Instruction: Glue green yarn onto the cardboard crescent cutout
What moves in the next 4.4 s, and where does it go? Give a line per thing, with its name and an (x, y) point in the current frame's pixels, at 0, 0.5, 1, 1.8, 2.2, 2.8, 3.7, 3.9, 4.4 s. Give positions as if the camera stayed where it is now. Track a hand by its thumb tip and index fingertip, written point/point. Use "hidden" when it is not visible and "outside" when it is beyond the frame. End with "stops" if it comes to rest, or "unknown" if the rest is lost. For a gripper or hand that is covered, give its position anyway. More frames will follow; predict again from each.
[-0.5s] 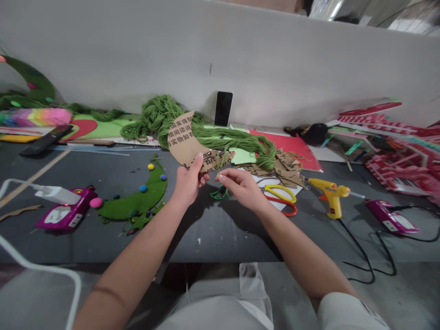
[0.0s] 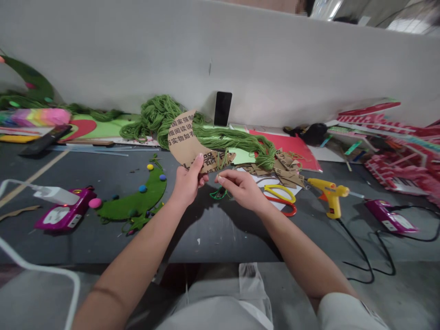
cardboard crescent cutout: (187, 148) (190, 149) (202, 155) (212, 166) (214, 166) (210, 157) (192, 148) (186, 147) (184, 147)
green yarn strand: (221, 163) (224, 167) (232, 179) (228, 195) (229, 191) (226, 181) (226, 166) (224, 164) (222, 163)
left hand: (204, 156)/(205, 168) (206, 156)/(208, 169) (212, 165)/(213, 172) (219, 180)/(214, 188) (221, 183)/(209, 196) (219, 174)/(210, 190) (211, 161)/(214, 173) (208, 160)/(212, 172) (204, 155)/(207, 169)
right hand: (218, 180)/(216, 186) (219, 182)/(215, 189) (225, 193)/(219, 196) (230, 196)/(229, 201) (231, 185)/(236, 191) (230, 174)/(233, 181) (224, 173)/(223, 181) (222, 173)/(221, 181) (221, 174)/(219, 182)

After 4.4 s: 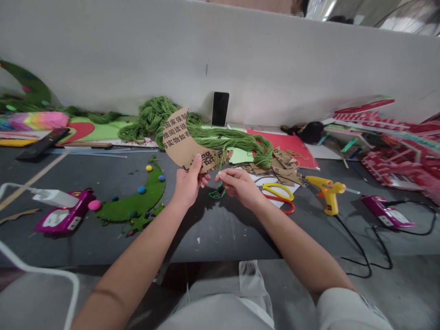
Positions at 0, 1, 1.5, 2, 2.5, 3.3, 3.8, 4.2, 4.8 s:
cardboard crescent cutout: (182, 148) (207, 160) (197, 153) (184, 148) (184, 148) (183, 147) (195, 152) (208, 163) (207, 161)
green yarn strand: (219, 162) (226, 184) (222, 174) (220, 165) (220, 165) (220, 164) (225, 173) (226, 189) (224, 185)
left hand: (201, 155)/(205, 169) (218, 176)/(209, 192) (212, 166)/(210, 182) (204, 158)/(208, 171) (204, 157)/(207, 166) (202, 156)/(205, 167) (207, 161)/(209, 167) (217, 176)/(211, 188) (215, 174)/(208, 189)
right hand: (219, 173)/(217, 181) (230, 177)/(234, 183) (221, 175)/(224, 184) (219, 174)/(217, 183) (218, 175)/(215, 184) (218, 176)/(214, 184) (221, 184)/(220, 190) (228, 184)/(232, 188) (229, 178)/(234, 184)

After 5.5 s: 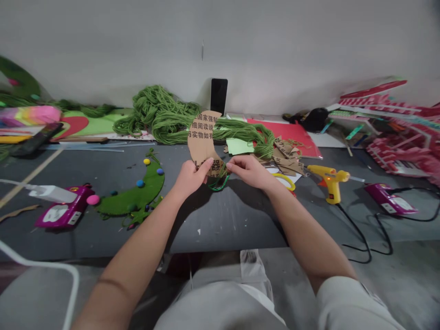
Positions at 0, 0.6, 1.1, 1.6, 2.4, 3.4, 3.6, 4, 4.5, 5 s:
cardboard crescent cutout: (201, 147) (187, 139) (180, 139) (183, 140) (209, 156) (206, 153) (203, 150) (201, 145) (190, 141) (186, 141)
green yarn strand: (223, 170) (222, 158) (221, 155) (221, 155) (228, 183) (226, 178) (225, 175) (221, 166) (224, 159) (224, 158)
left hand: (213, 161)/(206, 181) (207, 154)/(210, 168) (201, 150)/(205, 163) (201, 148)/(205, 160) (217, 168)/(216, 173) (218, 169)/(210, 182) (214, 165)/(207, 182) (214, 162)/(211, 178) (210, 155)/(212, 170) (207, 153)/(212, 166)
right hand: (226, 166)/(229, 174) (222, 162)/(222, 171) (219, 163)/(218, 173) (219, 165)/(217, 175) (226, 190)/(225, 193) (231, 174)/(233, 179) (232, 169)/(233, 176) (225, 170)/(227, 178) (221, 171)/(229, 182) (219, 170)/(227, 183)

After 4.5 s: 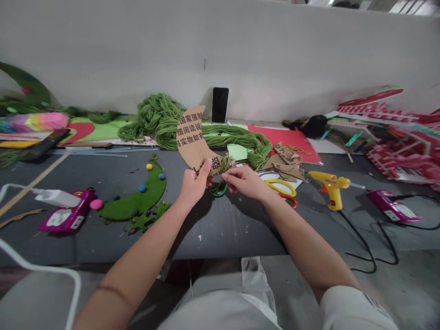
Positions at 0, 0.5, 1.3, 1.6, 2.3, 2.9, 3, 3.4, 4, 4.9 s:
cardboard crescent cutout: (192, 148) (189, 147) (191, 148) (194, 150) (192, 149) (191, 148) (192, 148) (192, 149) (215, 164) (199, 150)
green yarn strand: (225, 165) (225, 164) (226, 165) (227, 167) (227, 167) (227, 166) (227, 166) (227, 166) (233, 194) (223, 172)
left hand: (211, 161)/(214, 176) (209, 159)/(214, 172) (209, 158)/(213, 171) (209, 158)/(212, 168) (208, 158)/(212, 170) (208, 158)/(212, 170) (208, 157)/(212, 169) (208, 157)/(212, 169) (223, 179)/(219, 187) (213, 164)/(210, 180)
right hand: (222, 176)/(230, 188) (220, 176)/(228, 189) (221, 178)/(229, 193) (222, 181)/(228, 194) (223, 183)/(216, 187) (222, 182)/(220, 192) (222, 182)/(217, 188) (222, 183)/(215, 188) (235, 197)/(237, 203) (228, 172)/(231, 180)

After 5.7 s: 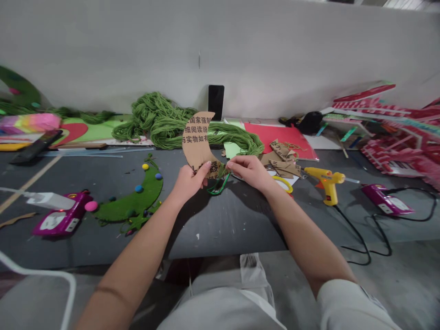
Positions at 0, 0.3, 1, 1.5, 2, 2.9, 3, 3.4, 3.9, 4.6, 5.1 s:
cardboard crescent cutout: (197, 148) (197, 149) (183, 145) (193, 151) (199, 149) (209, 158) (210, 157) (198, 147) (190, 144) (200, 147) (195, 146)
green yarn strand: (221, 171) (222, 171) (220, 161) (221, 167) (220, 171) (218, 185) (218, 185) (213, 171) (216, 163) (215, 170) (219, 167)
left hand: (211, 165)/(207, 182) (212, 165)/(207, 182) (203, 157)/(206, 170) (206, 159)/(204, 167) (203, 154)/(205, 167) (212, 168)/(207, 176) (211, 168)/(206, 177) (204, 160)/(201, 169) (201, 155)/(203, 164) (209, 164)/(206, 172) (204, 158)/(203, 168)
right hand: (226, 164)/(229, 172) (226, 165)/(228, 173) (218, 172)/(223, 184) (218, 179)/(214, 184) (213, 184)/(217, 192) (227, 178)/(227, 181) (229, 175)/(230, 179) (225, 172)/(224, 177) (219, 174)/(221, 184) (226, 173)/(227, 178) (224, 178)/(221, 183)

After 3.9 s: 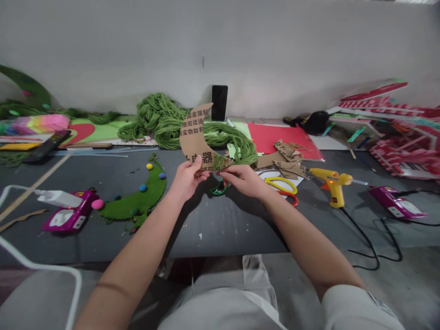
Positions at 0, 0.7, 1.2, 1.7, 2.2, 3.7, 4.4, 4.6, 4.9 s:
cardboard crescent cutout: (193, 144) (203, 146) (198, 145) (211, 153) (203, 147) (194, 144) (210, 154) (209, 153) (191, 143)
green yarn strand: (219, 163) (218, 170) (221, 167) (222, 182) (219, 172) (220, 166) (221, 184) (221, 182) (218, 165)
left hand: (204, 155)/(206, 164) (212, 164)/(209, 172) (207, 158)/(206, 168) (216, 171)/(210, 179) (212, 164)/(211, 172) (204, 156)/(203, 166) (216, 171)/(209, 182) (214, 170)/(209, 179) (204, 156)/(204, 165)
right hand: (222, 174)/(224, 184) (228, 173)/(230, 178) (227, 178)/(224, 183) (232, 180)/(234, 184) (225, 176)/(229, 183) (222, 178)/(223, 185) (228, 181)/(234, 186) (226, 178)/(235, 184) (223, 170)/(225, 177)

